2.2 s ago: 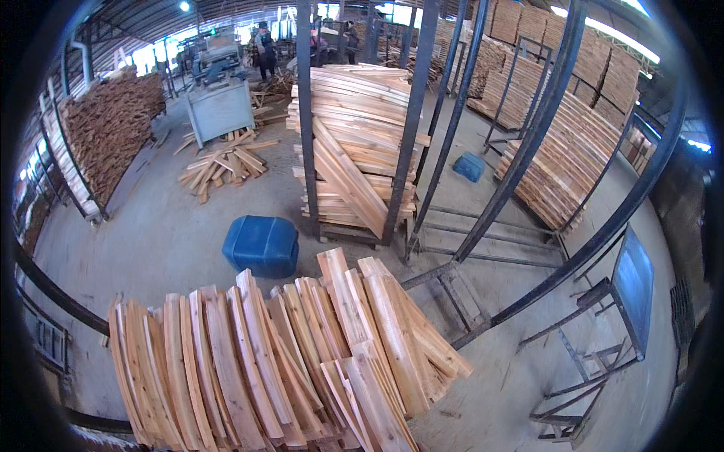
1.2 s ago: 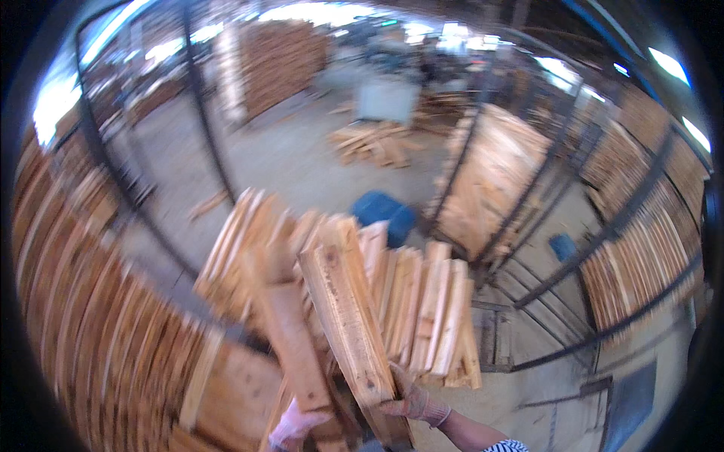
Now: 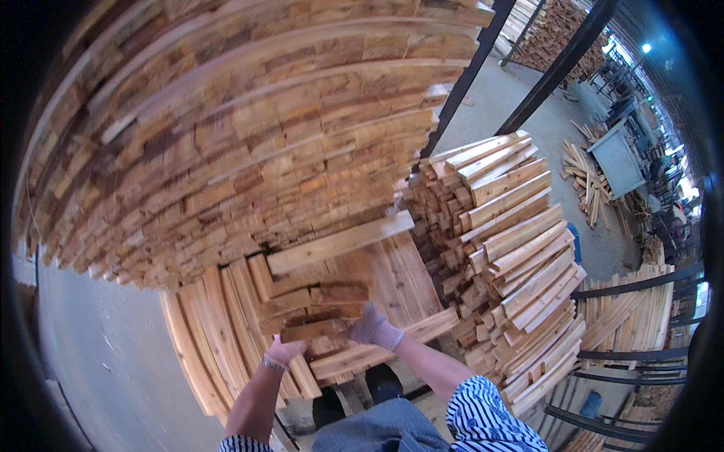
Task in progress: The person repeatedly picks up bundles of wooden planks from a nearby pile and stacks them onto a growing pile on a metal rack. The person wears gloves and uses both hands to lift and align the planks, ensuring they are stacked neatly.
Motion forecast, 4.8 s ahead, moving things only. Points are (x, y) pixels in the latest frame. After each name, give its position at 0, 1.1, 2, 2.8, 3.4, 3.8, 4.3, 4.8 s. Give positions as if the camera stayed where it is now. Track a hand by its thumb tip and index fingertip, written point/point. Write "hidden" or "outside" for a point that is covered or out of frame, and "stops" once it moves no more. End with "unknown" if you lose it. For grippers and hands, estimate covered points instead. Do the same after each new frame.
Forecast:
bundle of wooden planks: (317, 311) (348, 305) (307, 317) (311, 320) (321, 299) (322, 307) (296, 271) (296, 271)
left hand: (318, 342)/(314, 321) (343, 328)/(308, 316) (288, 354)/(250, 333) (289, 359)/(252, 336) (282, 344)/(262, 324) (275, 335)/(256, 316) (326, 342)/(316, 324) (471, 408)/(469, 403)
right hand: (330, 335)/(339, 292) (385, 300)/(394, 286) (295, 341)/(313, 335) (337, 326)/(337, 311) (333, 320)/(347, 291) (326, 318)/(341, 298) (413, 436)/(412, 437) (524, 407)/(519, 415)

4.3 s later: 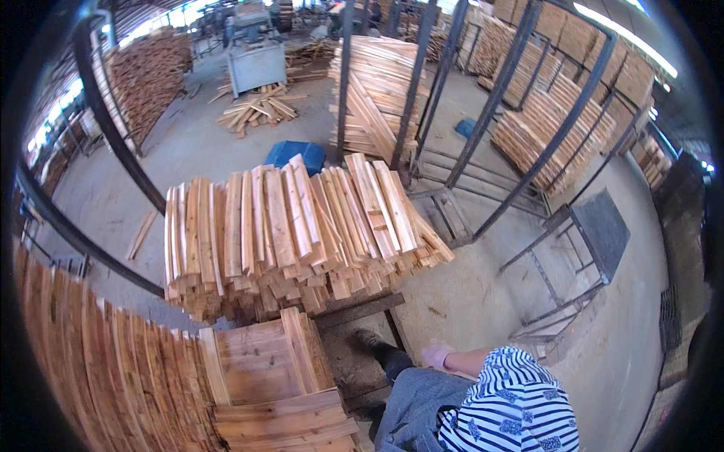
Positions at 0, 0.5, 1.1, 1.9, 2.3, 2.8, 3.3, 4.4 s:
bundle of wooden planks: (379, 206) (385, 205) (376, 216) (396, 253) (396, 263) (408, 266) (356, 216) (302, 438)
left hand: (292, 425)/(279, 427) (385, 310)/(384, 307) (386, 221)/(360, 218) (398, 276)/(373, 276) (394, 285)/(382, 289) (409, 276)/(399, 275) (392, 283)/(352, 272) outside
right hand: (422, 354)/(429, 351) (415, 240)/(429, 241) (392, 219)/(409, 212) (414, 273)/(425, 268) (419, 278)/(418, 282) (427, 282)/(424, 285) (418, 273)/(407, 255) (321, 439)/(289, 411)

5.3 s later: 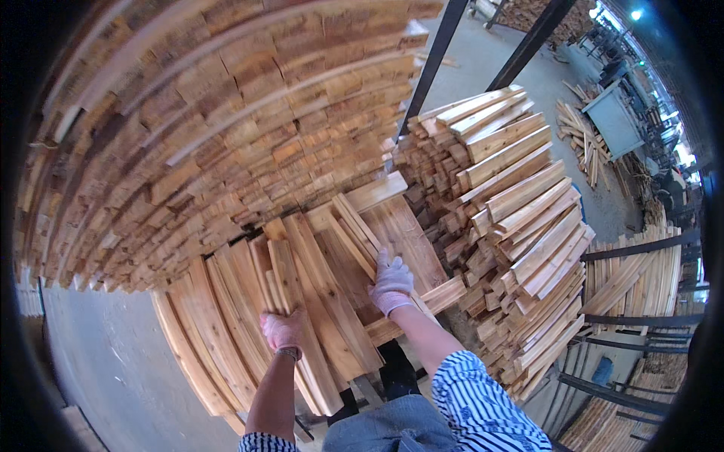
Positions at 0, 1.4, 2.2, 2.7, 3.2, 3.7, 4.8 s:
bundle of wooden planks: (334, 288) (323, 294) (348, 267) (365, 256) (362, 266) (373, 260) (373, 260)
left hand: (300, 314)/(271, 314) (297, 327)/(274, 322) (324, 307)/(288, 282) (327, 310)/(287, 284) (323, 303)/(300, 284) (315, 286)/(311, 273) (516, 288)/(501, 280)
right hand: (369, 285)/(387, 246) (355, 277)/(357, 254) (371, 260)/(385, 245) (398, 251)/(405, 216) (383, 254)/(390, 230) (422, 415)/(425, 414) (544, 265)/(543, 284)

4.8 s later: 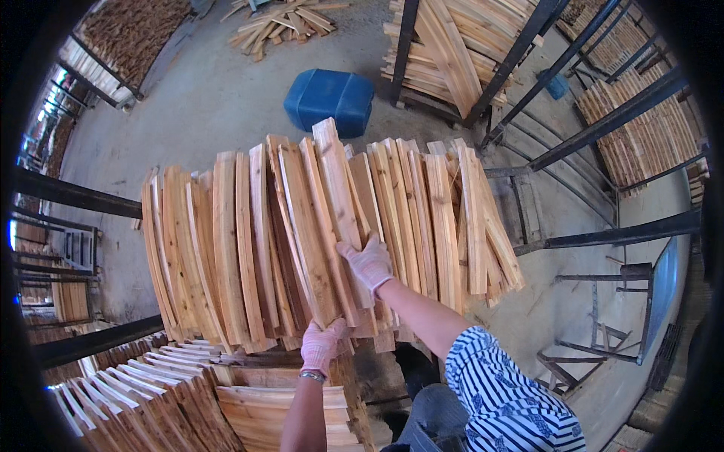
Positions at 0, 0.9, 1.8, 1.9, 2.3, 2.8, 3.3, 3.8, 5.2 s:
bundle of wooden planks: (326, 232) (366, 327) outside outside outside outside (301, 448) outside outside
left hand: (344, 321)/(334, 320) (387, 369)/(378, 351) outside outside outside outside (327, 441)/(317, 451) (331, 443)/outside outside
right hand: (342, 247)/(378, 234) (393, 344)/(393, 330) outside outside outside (304, 444)/(277, 419) (287, 417)/(267, 378) (280, 381)/(269, 348) (315, 438)/(295, 418)

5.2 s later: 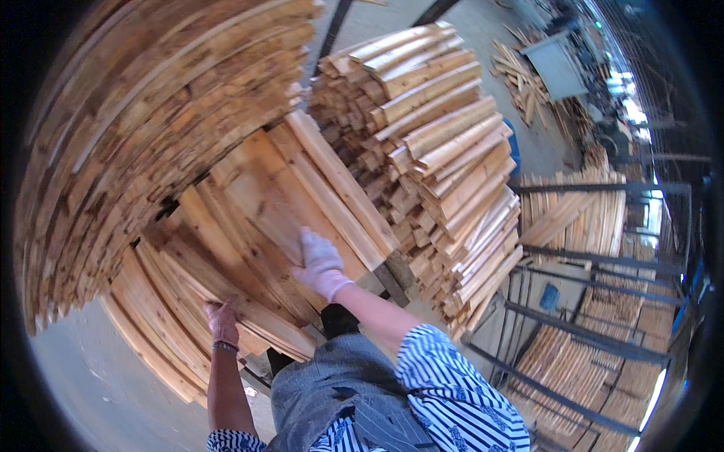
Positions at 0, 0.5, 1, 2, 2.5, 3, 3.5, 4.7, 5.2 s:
bundle of wooden planks: (232, 296) (226, 299) (227, 297) (225, 296) (229, 299) (249, 303) (235, 297) (239, 310) (173, 337)
pair of wooden planks: (283, 232) (293, 254) (293, 254) (293, 254) (281, 236) (288, 237) (292, 248) stops
long wooden planks: hidden hidden (156, 348) (156, 348) (156, 348) (156, 348) (156, 348) (150, 341) (137, 380)
left hand: (232, 297)/(221, 296) (228, 303)/(215, 302) (228, 309)/(220, 306) (237, 305)/(220, 306) (243, 299)/(230, 304) (263, 317)/(254, 320) (205, 331)/(182, 335) (180, 350)/(159, 358) (172, 397)/(156, 384)
right hand: (297, 268)/(308, 233) (363, 255)/(363, 262) (369, 260)/(363, 261) (343, 182)/(354, 178) (301, 265)/(302, 228) (307, 272)/(300, 234) (261, 323)/(254, 280) (274, 349)/(272, 307) (229, 375)/(211, 326)

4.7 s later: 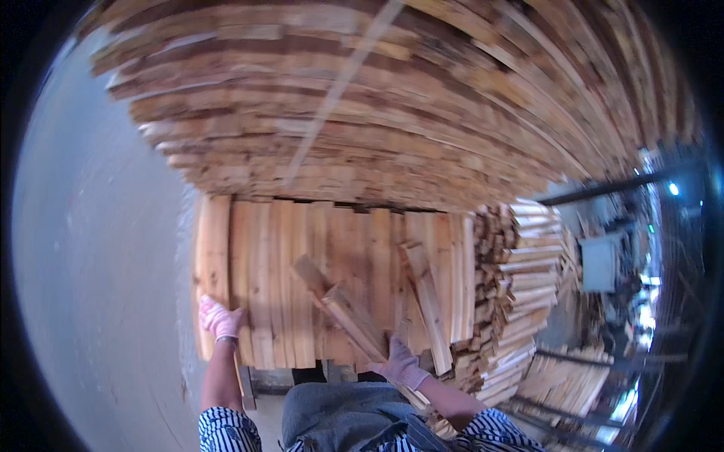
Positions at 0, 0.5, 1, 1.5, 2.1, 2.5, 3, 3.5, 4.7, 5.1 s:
bundle of wooden planks: (356, 322) (333, 307) (343, 329) (363, 252) (432, 282) (404, 311) (394, 265) (405, 257) (448, 324) (469, 381)
pair of wooden planks: (427, 305) (427, 305) (427, 305) (427, 305) (427, 305) (427, 305) (427, 305) (427, 305) (418, 336) (415, 330)
long wooden planks: (215, 277) (232, 314) (365, 371) (372, 257) (339, 303) (361, 262) (312, 216) (328, 209) (376, 236) (376, 236)
left hand: (239, 310)/(206, 297) (251, 354)/(234, 328) (399, 385)/(369, 318) (369, 327)/(350, 295) (304, 357)/(276, 325) (305, 322)/(278, 294) (293, 216)/(289, 206) (296, 216)/(292, 208) (356, 354)/(368, 316) (370, 335)/(383, 312)
right hand: (370, 367)/(389, 336) (363, 367)/(375, 321) (363, 353)/(373, 305) (387, 330)/(397, 284) (437, 307)/(446, 294) (410, 319)/(408, 302) (415, 269)/(410, 250) (421, 259)/(416, 245) (438, 361)/(454, 340) (458, 388)/(466, 376)

